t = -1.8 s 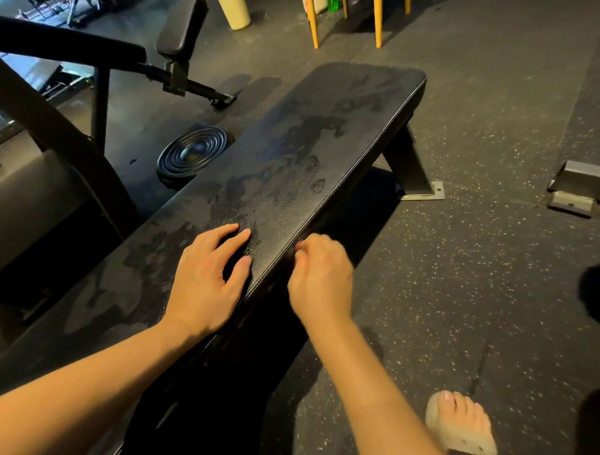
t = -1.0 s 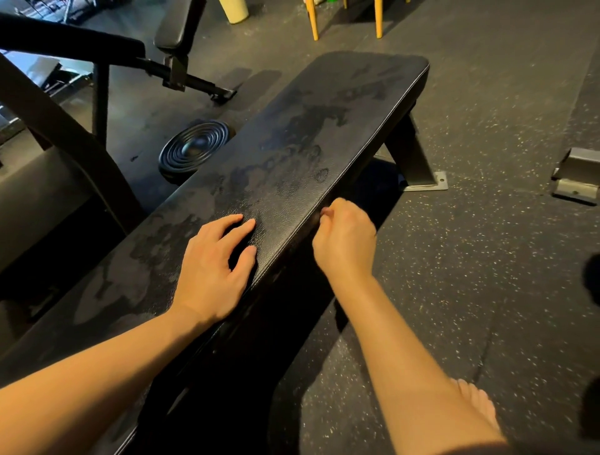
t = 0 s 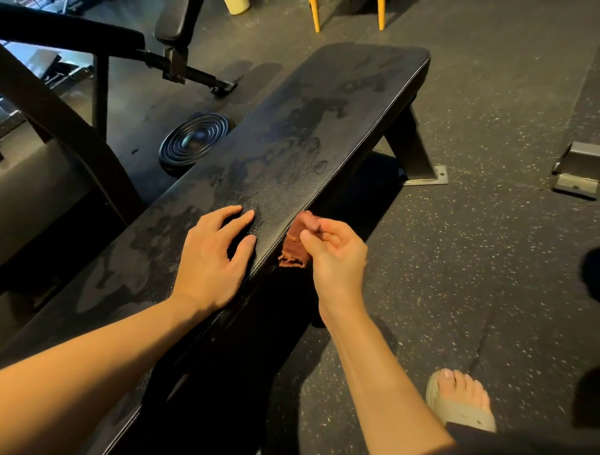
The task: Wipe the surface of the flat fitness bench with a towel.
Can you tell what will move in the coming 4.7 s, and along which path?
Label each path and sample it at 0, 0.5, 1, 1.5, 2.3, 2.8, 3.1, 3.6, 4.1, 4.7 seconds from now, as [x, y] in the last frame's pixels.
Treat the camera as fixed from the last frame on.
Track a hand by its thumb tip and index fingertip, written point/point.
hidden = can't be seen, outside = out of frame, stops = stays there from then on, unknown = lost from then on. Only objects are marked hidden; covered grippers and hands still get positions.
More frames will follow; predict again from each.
small reddish-brown towel: [296, 244] [335, 234] [309, 250] [249, 326] [235, 336] [270, 283] [255, 302] [257, 291] [280, 291] [244, 319]
left hand: [250, 235]/[249, 212] [250, 234]/[251, 211] [252, 234]/[251, 210] [209, 284]/[204, 253] [203, 283]/[204, 253] stops
right hand: [303, 236]/[311, 222] [349, 226]/[347, 214] [321, 229]/[317, 220] [262, 292]/[264, 287] [244, 303]/[241, 301] [280, 268]/[276, 264] [265, 279]/[261, 276] [261, 283]/[259, 280] [294, 255]/[291, 255] [256, 292]/[257, 290]

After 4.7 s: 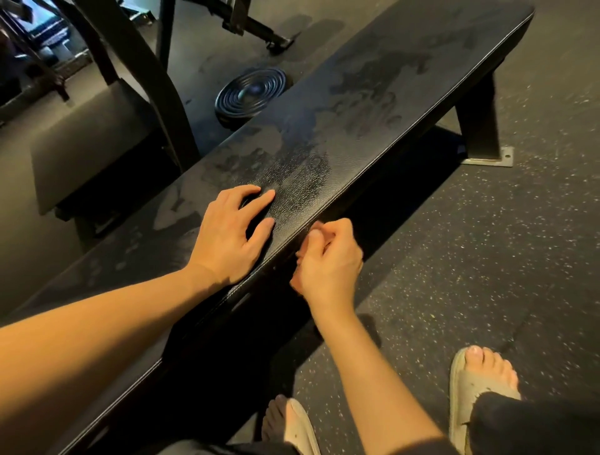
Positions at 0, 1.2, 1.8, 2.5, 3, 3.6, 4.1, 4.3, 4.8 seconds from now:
small reddish-brown towel: [304, 255] [268, 303] [270, 309] [315, 251] [305, 263] [308, 269] [308, 246] [292, 270] [302, 253]
right hand: [318, 233]/[318, 231] [282, 270]/[280, 271] [275, 266]/[273, 271] [329, 217]/[330, 218] [315, 233]/[313, 234] [323, 234]/[320, 234] [322, 232]/[323, 221] [302, 257]/[299, 245] [310, 247]/[314, 236]

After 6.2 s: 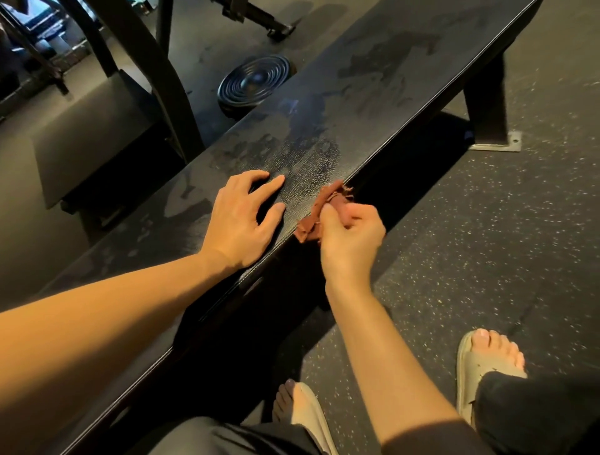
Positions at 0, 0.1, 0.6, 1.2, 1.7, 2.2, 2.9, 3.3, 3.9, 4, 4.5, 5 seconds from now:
small reddish-brown towel: [321, 211] [301, 240] [296, 255] [288, 293] [277, 292] [239, 322] [258, 299] [265, 292] [195, 373] [214, 355] [239, 320] [245, 317]
left hand: [279, 201]/[279, 176] [279, 202]/[279, 177] [280, 201]/[280, 177] [281, 202]/[278, 180] [159, 308]/[160, 281] [164, 318]/[162, 284] [162, 318]/[162, 284] [162, 319]/[163, 283] [173, 324]/[167, 278] [172, 323]/[168, 277] [174, 317]/[169, 275] [172, 315]/[167, 275]
right hand: [330, 211]/[334, 216] [305, 239]/[308, 246] [307, 254]/[310, 252] [294, 287]/[290, 275] [283, 280]/[280, 270] [246, 303]/[241, 297] [268, 283]/[261, 284] [276, 278]/[267, 277] [203, 349]/[197, 343] [223, 327]/[215, 323] [253, 293]/[247, 293] [258, 293]/[252, 293]

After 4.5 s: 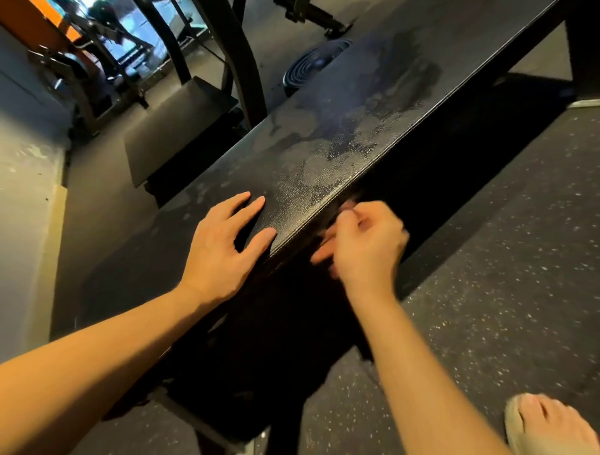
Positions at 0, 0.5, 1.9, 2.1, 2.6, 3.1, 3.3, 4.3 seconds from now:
small reddish-brown towel: [330, 240] [333, 242] [313, 257] [253, 318] [275, 293] [330, 229] [352, 207] [335, 228]
right hand: [346, 211]/[338, 212] [348, 216]/[341, 217] [326, 230]/[318, 232] [258, 286]/[255, 288] [276, 274]/[273, 275] [329, 221]/[326, 222] [349, 205]/[347, 204] [336, 225]/[335, 224]

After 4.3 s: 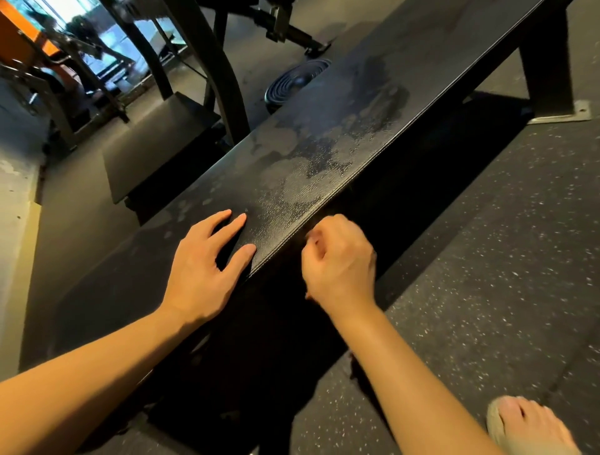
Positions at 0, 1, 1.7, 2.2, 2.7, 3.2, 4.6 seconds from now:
small reddish-brown towel: [316, 244] [348, 242] [287, 263] [318, 250] [206, 375] [169, 407] outside
left hand: [249, 243]/[243, 213] [247, 242]/[242, 213] [247, 242]/[242, 212] [249, 243]/[243, 214] [140, 344]/[136, 317] [118, 384]/[123, 333] [113, 404]/[103, 355]
right hand: [317, 241]/[317, 240] [376, 201]/[378, 199] [292, 269]/[296, 252] [330, 247]/[330, 233] [226, 354]/[211, 344] [178, 381]/[166, 379] [132, 419]/[125, 419]

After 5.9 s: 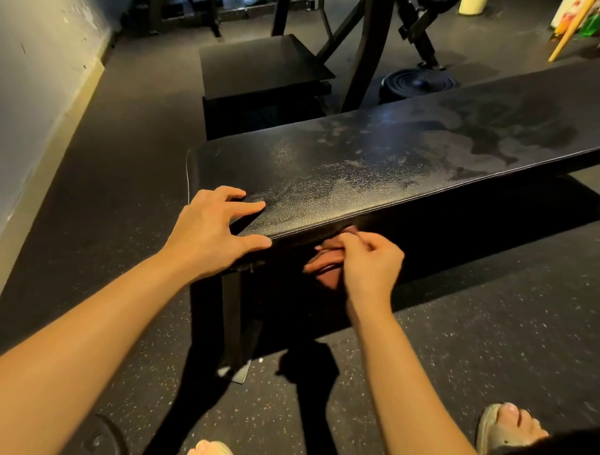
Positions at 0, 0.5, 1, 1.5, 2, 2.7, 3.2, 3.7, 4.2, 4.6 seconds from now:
small reddish-brown towel: [329, 262] [318, 266] [326, 263] [356, 253] [358, 248] [307, 266] [309, 263] [326, 252] [375, 235] [349, 245]
left hand: [272, 238]/[264, 201] [274, 237]/[266, 200] [276, 239]/[266, 199] [279, 238]/[267, 200] [277, 238]/[267, 198] [281, 238]/[271, 197] [281, 236]/[275, 196] [278, 235]/[275, 194] [261, 237]/[263, 196] [262, 237]/[264, 196]
right hand: [338, 243]/[328, 244] [334, 243]/[327, 245] [344, 240]/[338, 242] [374, 235]/[364, 235] [375, 233]/[372, 229] [325, 247]/[320, 246] [324, 243]/[321, 242] [339, 253]/[347, 239] [384, 244]/[395, 232] [360, 250]/[367, 238]

